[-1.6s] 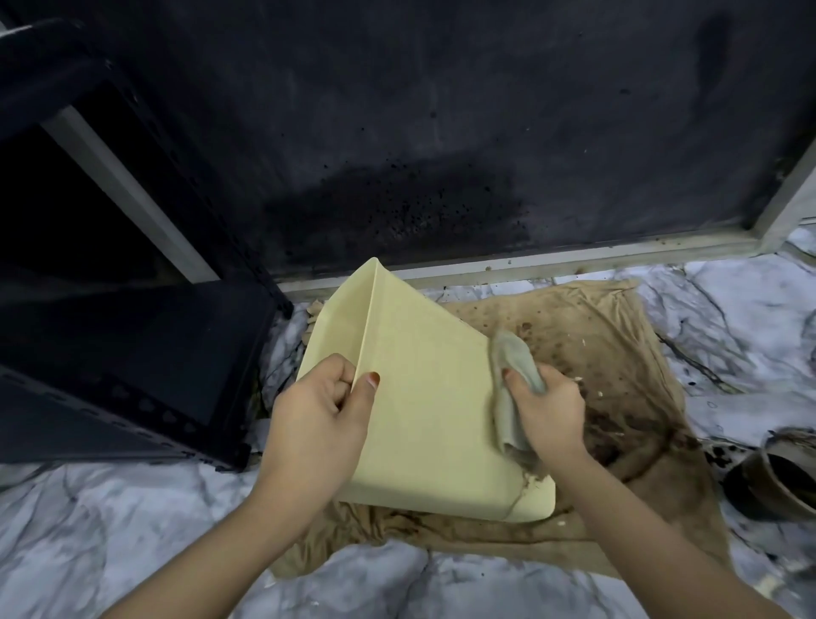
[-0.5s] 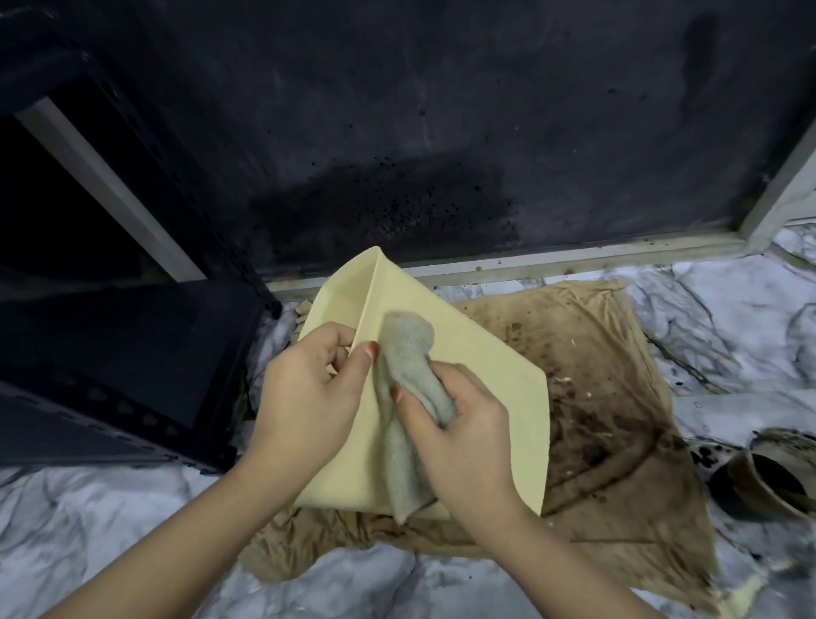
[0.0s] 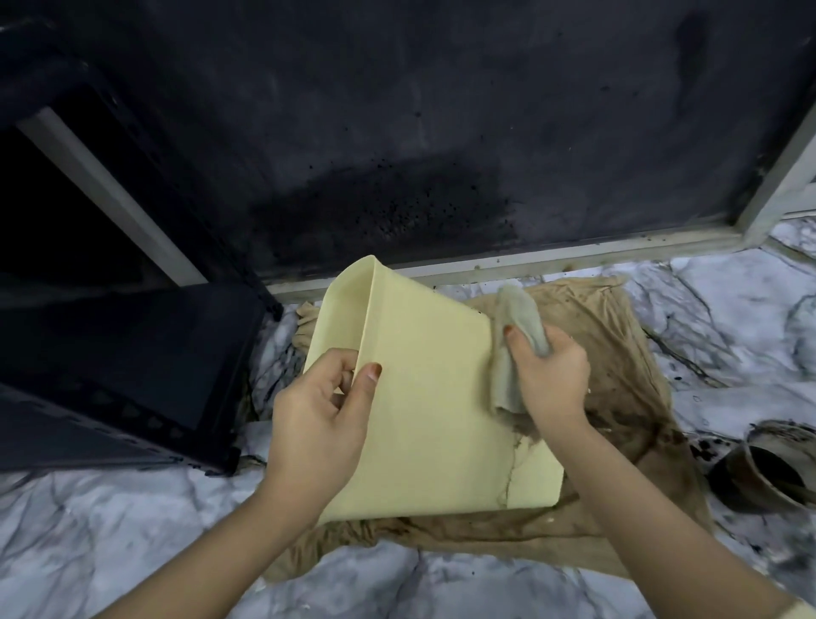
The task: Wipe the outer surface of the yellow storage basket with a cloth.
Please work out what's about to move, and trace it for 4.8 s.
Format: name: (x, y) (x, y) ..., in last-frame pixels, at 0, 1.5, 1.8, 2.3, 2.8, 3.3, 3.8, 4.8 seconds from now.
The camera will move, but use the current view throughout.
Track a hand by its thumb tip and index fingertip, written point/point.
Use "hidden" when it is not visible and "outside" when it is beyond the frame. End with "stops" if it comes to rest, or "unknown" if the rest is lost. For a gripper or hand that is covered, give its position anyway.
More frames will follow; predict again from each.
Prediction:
yellow storage basket: (421, 402) (422, 412) (411, 430) (384, 404) (386, 406) (376, 408) (387, 399) (398, 390)
pale green cloth: (515, 351) (553, 448) (493, 465) (435, 365) (547, 397) (425, 362) (504, 396) (468, 373)
left hand: (372, 364)/(373, 381) (373, 362)/(381, 349) (346, 314)/(360, 319) (391, 352)/(397, 329) (362, 365)/(376, 344) (366, 376)/(369, 351) (346, 342)/(353, 340) (372, 336)/(370, 361)
right hand: (517, 327)/(523, 354) (558, 429)/(557, 453) (488, 454)/(493, 439) (425, 345)/(423, 349) (547, 362)/(554, 388) (416, 329)/(414, 343) (501, 363)/(509, 392) (468, 346)/(471, 365)

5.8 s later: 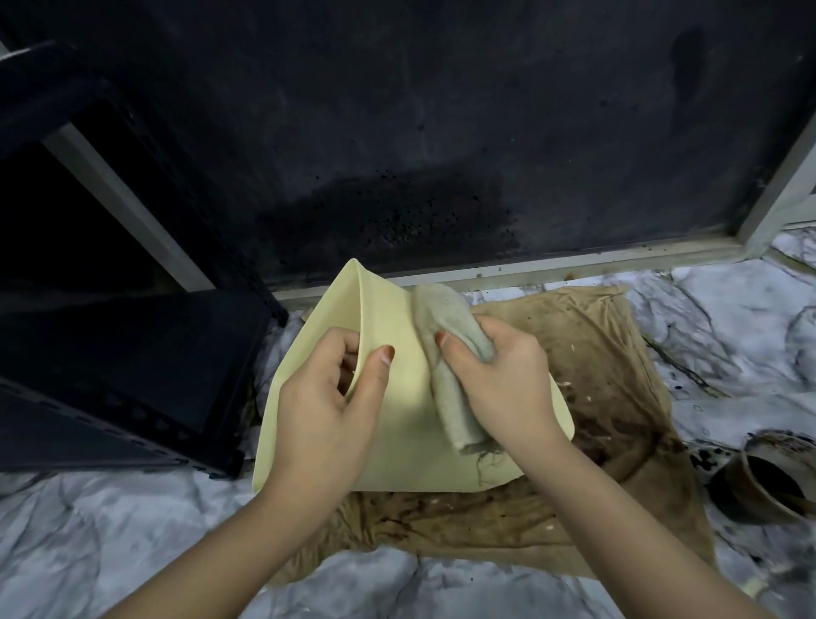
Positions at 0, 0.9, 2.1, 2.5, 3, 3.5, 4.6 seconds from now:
yellow storage basket: (402, 396) (410, 385) (422, 384) (427, 383) (420, 379) (453, 391) (477, 406)
pale green cloth: (453, 364) (457, 413) (418, 348) (551, 385) (475, 387) (550, 384) (574, 293)
left hand: (386, 344)/(385, 361) (330, 318)/(349, 328) (384, 321)/(402, 325) (367, 320)/(385, 325) (392, 329)/(404, 328) (410, 326)/(413, 330) (484, 337)/(424, 343)
right hand: (449, 334)/(451, 356) (452, 396)/(452, 400) (413, 327)/(414, 342) (549, 354)/(558, 383) (470, 371)/(471, 375) (539, 346)/(547, 376) (539, 238)/(543, 264)

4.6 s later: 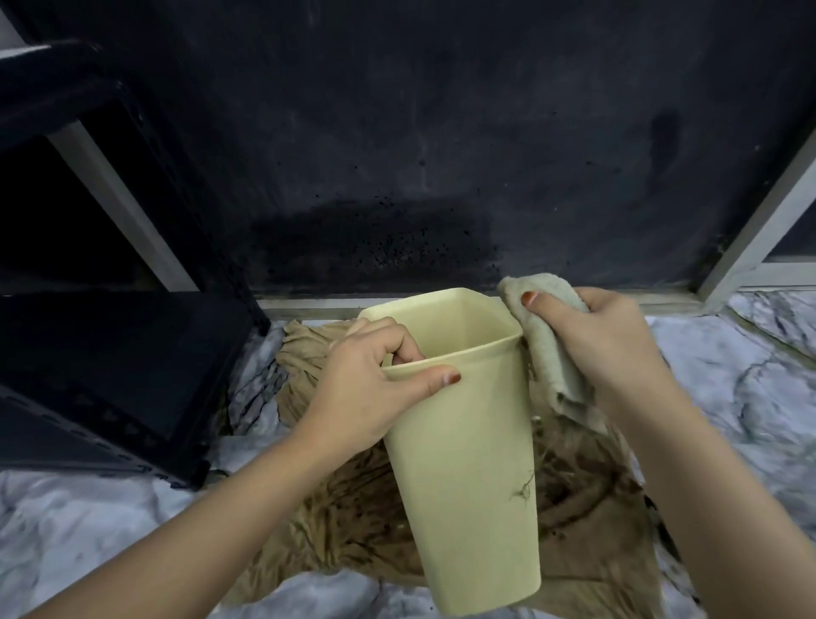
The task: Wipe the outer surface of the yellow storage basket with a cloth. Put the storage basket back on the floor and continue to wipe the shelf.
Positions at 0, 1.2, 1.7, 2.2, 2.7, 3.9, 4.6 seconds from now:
yellow storage basket: (456, 440) (447, 433) (436, 395) (427, 374) (421, 375) (429, 348) (429, 348)
pale green cloth: (552, 342) (564, 431) (546, 398) (507, 385) (488, 385) (701, 409) (545, 291)
left hand: (469, 376)/(413, 377) (378, 393)/(369, 402) (357, 388)/(373, 371) (360, 382)/(370, 363) (343, 385)/(351, 360) (193, 475)/(244, 270) (345, 306)/(345, 234)
right hand: (525, 289)/(526, 311) (527, 382)/(541, 408) (511, 375)/(531, 376) (487, 375)/(504, 380) (471, 378)/(488, 384) (595, 383)/(631, 316) (505, 275)/(533, 262)

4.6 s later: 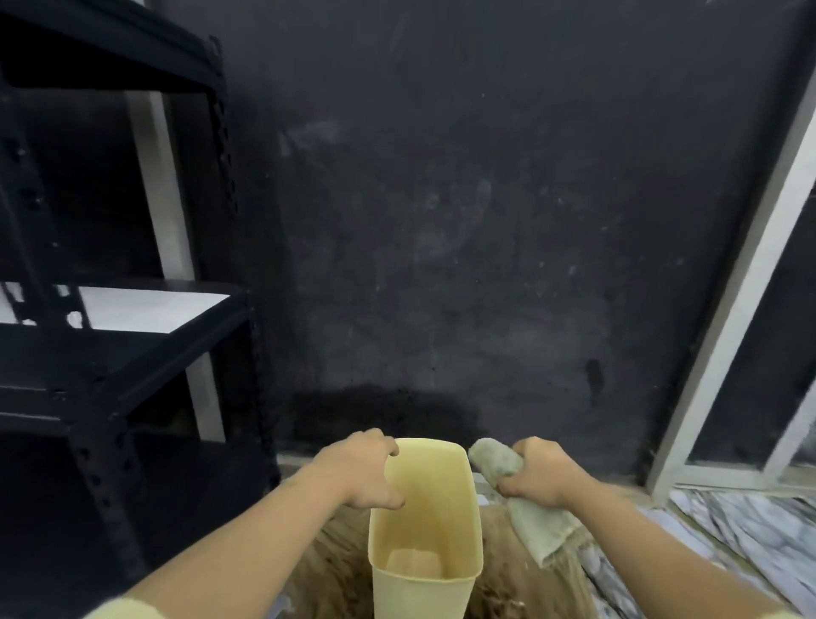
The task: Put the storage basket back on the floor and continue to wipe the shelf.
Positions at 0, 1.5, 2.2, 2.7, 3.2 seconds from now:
pale green cloth: (523, 498) outside outside outside outside
left hand: (406, 497)/(401, 441) outside outside outside outside
right hand: (500, 484)/(515, 477) outside outside outside outside

